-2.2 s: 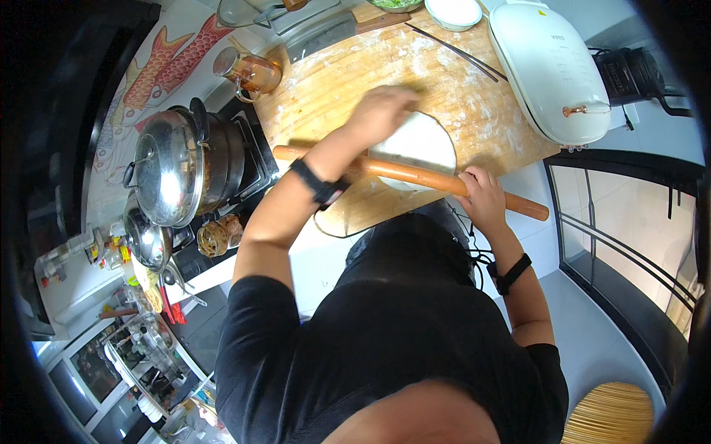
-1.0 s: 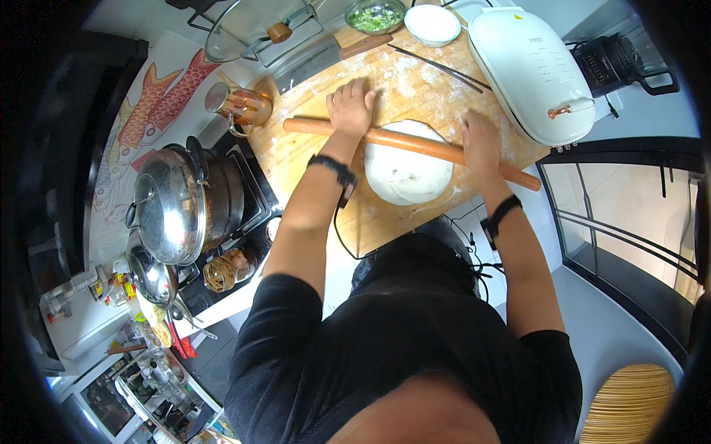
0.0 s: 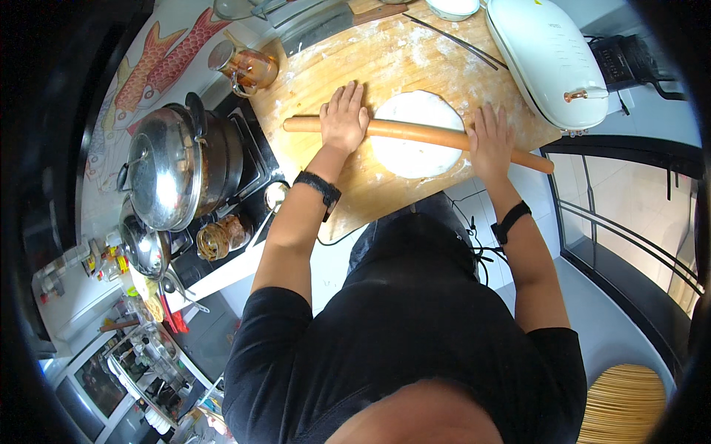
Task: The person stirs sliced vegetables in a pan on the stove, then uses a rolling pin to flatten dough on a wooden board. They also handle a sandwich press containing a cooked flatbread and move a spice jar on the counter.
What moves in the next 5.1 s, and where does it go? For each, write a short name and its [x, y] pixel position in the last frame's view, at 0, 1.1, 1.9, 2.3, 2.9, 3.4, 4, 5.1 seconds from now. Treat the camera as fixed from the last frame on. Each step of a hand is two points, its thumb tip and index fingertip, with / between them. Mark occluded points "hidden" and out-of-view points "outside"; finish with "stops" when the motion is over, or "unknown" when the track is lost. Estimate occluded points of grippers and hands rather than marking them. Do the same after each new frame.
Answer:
long wooden rolling pin: [420, 133] [414, 167] [449, 194] [445, 184] [417, 139] [409, 124] [413, 96] [445, 100]
round filled flatbread dough: [418, 134] [418, 134] [415, 144] [395, 116] [390, 112] [390, 112] [390, 112] [395, 107]
left hand: [363, 110]/[359, 86] [365, 141]/[361, 116] [421, 123]/[422, 103] [379, 93]/[377, 81] [334, 108]/[322, 98] [344, 107]/[332, 87] [353, 51]/[341, 45] [373, 112]/[367, 106]
right hand: [472, 132]/[480, 110] [467, 166]/[476, 144] [483, 207]/[488, 191] [488, 201]/[493, 184] [477, 156]/[476, 134] [453, 129]/[455, 104] [450, 82]/[458, 64] [482, 142]/[488, 123]

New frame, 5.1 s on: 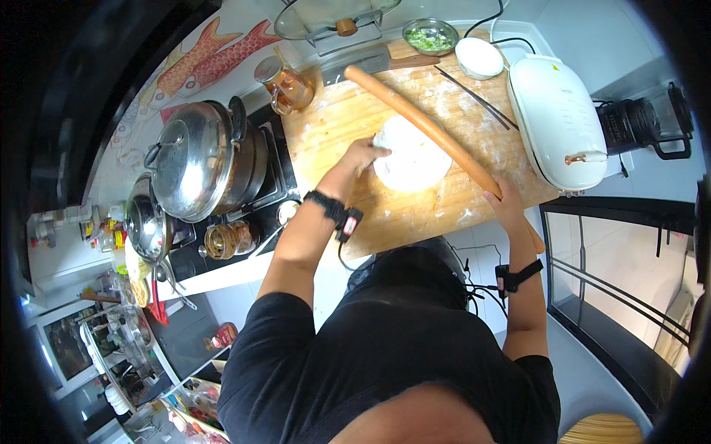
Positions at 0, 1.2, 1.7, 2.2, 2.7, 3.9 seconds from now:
long wooden rolling pin: [458, 152] [424, 172] [424, 168] [414, 194] [407, 213] [479, 160]
round filled flatbread dough: [412, 152] [399, 179] stops
left hand: [392, 153]/[387, 146] [390, 131]/[378, 111] [382, 121]/[374, 101] [374, 140]/[369, 120] [362, 172]/[360, 146] [393, 152]/[384, 137]
right hand: [485, 194]/[493, 178] [462, 179]/[469, 157] [464, 170]/[473, 151] [447, 194]/[458, 174] [431, 240]/[442, 210] [493, 240]/[506, 225]

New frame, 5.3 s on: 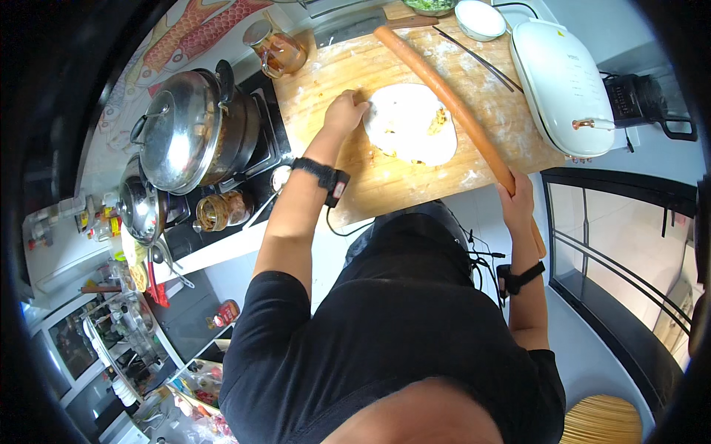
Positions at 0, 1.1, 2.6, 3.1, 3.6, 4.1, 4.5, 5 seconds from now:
long wooden rolling pin: [473, 131] [482, 112] [416, 117] [417, 107] [413, 126] [405, 137] [404, 161] [410, 170]
round filled flatbread dough: [410, 124] [411, 128] [394, 129] stops
left hand: [369, 104]/[357, 96] [400, 109]/[388, 101] [367, 79]/[353, 61] [356, 80]/[347, 65] [349, 82]/[342, 70] [345, 99]/[337, 80] [348, 140]/[341, 112] [346, 148]/[337, 119]
right hand: [501, 187]/[512, 169] [503, 151]/[509, 132] [462, 110]/[469, 90] [451, 120]/[460, 98] [460, 108]/[468, 90] [457, 124]/[462, 105] [457, 177]/[465, 148] [466, 194]/[468, 172]

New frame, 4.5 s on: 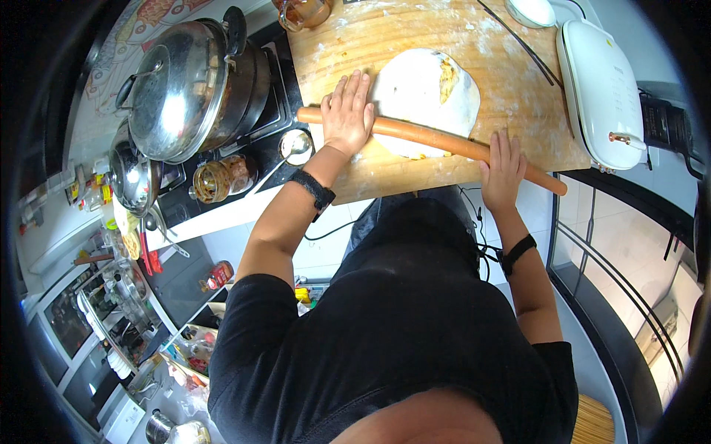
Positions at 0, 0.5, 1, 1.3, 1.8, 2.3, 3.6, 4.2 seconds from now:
long wooden rolling pin: [435, 139] [441, 150] [520, 94] [524, 90] [524, 90] [524, 90] [451, 129] [456, 95]
round filled flatbread dough: [424, 103] [424, 103] [421, 102] [422, 103] [429, 103] [451, 98] [439, 103] [439, 103]
left hand: [370, 106]/[366, 76] [369, 116]/[362, 83] [371, 94]/[359, 78] [386, 96]/[378, 89] [392, 102]/[382, 95] [425, 85]/[419, 77] [381, 103]/[376, 79] [394, 44]/[381, 27]
right hand: [482, 161]/[497, 133] [489, 180]/[494, 157] [534, 150]/[548, 136] [495, 111]/[501, 91] [461, 85]/[464, 76] [487, 99]/[481, 91] [491, 162]/[491, 135] [496, 91]/[507, 72]

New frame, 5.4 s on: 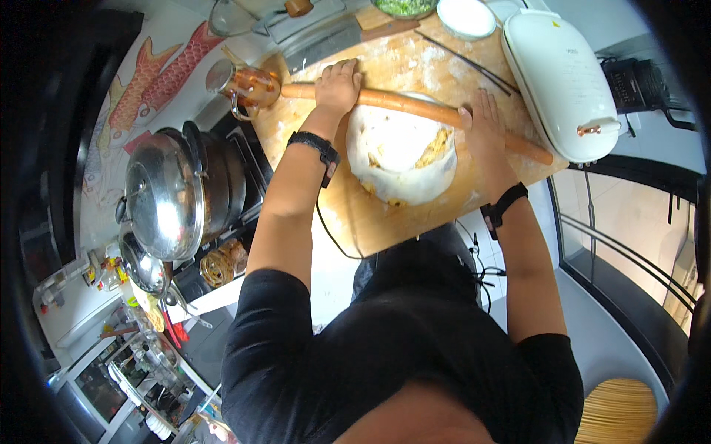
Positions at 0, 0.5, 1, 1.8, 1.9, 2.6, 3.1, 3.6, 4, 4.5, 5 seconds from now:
long wooden rolling pin: [422, 109] [411, 153] [409, 173] [404, 194] [403, 197] [407, 211] [425, 204] [421, 179] [392, 167] [374, 157] [365, 153]
left hand: [359, 75]/[352, 60] [340, 118]/[329, 96] [342, 121]/[331, 99] [337, 158]/[327, 132] [336, 164]/[326, 138] [335, 198]/[337, 175] [347, 254]/[328, 236] [399, 242]/[382, 233] [343, 217]/[324, 208] [348, 205]/[319, 199] [340, 210]/[313, 201]
right hand: [462, 112]/[476, 91] [461, 143]/[471, 119] [461, 158]/[470, 133] [452, 198]/[464, 172] [451, 204]/[463, 178] [470, 233]/[470, 212] [522, 167]/[511, 152] [461, 123]/[444, 112] [397, 115]/[380, 92] [377, 118]/[358, 96] [394, 76]/[379, 55]

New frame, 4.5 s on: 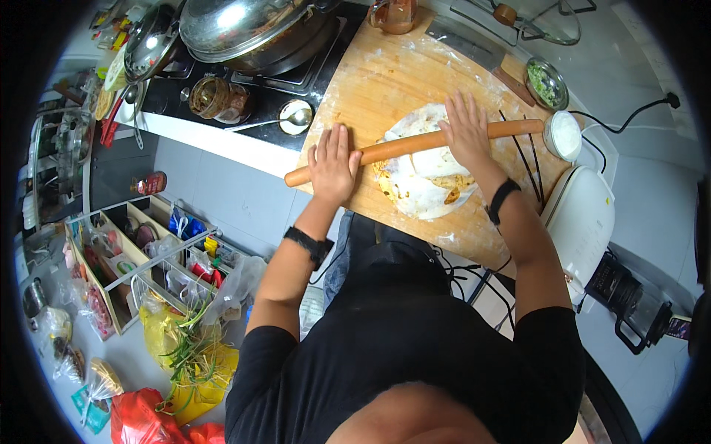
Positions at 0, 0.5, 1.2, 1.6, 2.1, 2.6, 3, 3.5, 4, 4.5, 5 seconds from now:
long wooden rolling pin: [416, 143] [412, 134] [406, 110] [415, 127] [451, 177] [463, 161] [472, 155] [478, 164] [493, 168] [510, 164] [503, 160]
left hand: [358, 154]/[343, 127] [348, 152]/[336, 124] [339, 129]/[342, 108] [317, 135]/[322, 117] [392, 117]/[413, 103] [459, 91]/[464, 68] [466, 96]/[474, 73] [439, 86]/[447, 71] [385, 105]/[388, 101] [351, 118]/[351, 114] [342, 164]/[342, 162]
right hand: [442, 122]/[448, 96] [483, 113]/[491, 92] [483, 110]/[486, 92] [508, 146]/[513, 125] [480, 252]/[495, 240] [495, 231]/[507, 229] [487, 234]/[506, 226] [487, 239]/[500, 231] [477, 261]/[485, 256] [500, 251]/[513, 253] [499, 243]/[512, 241]

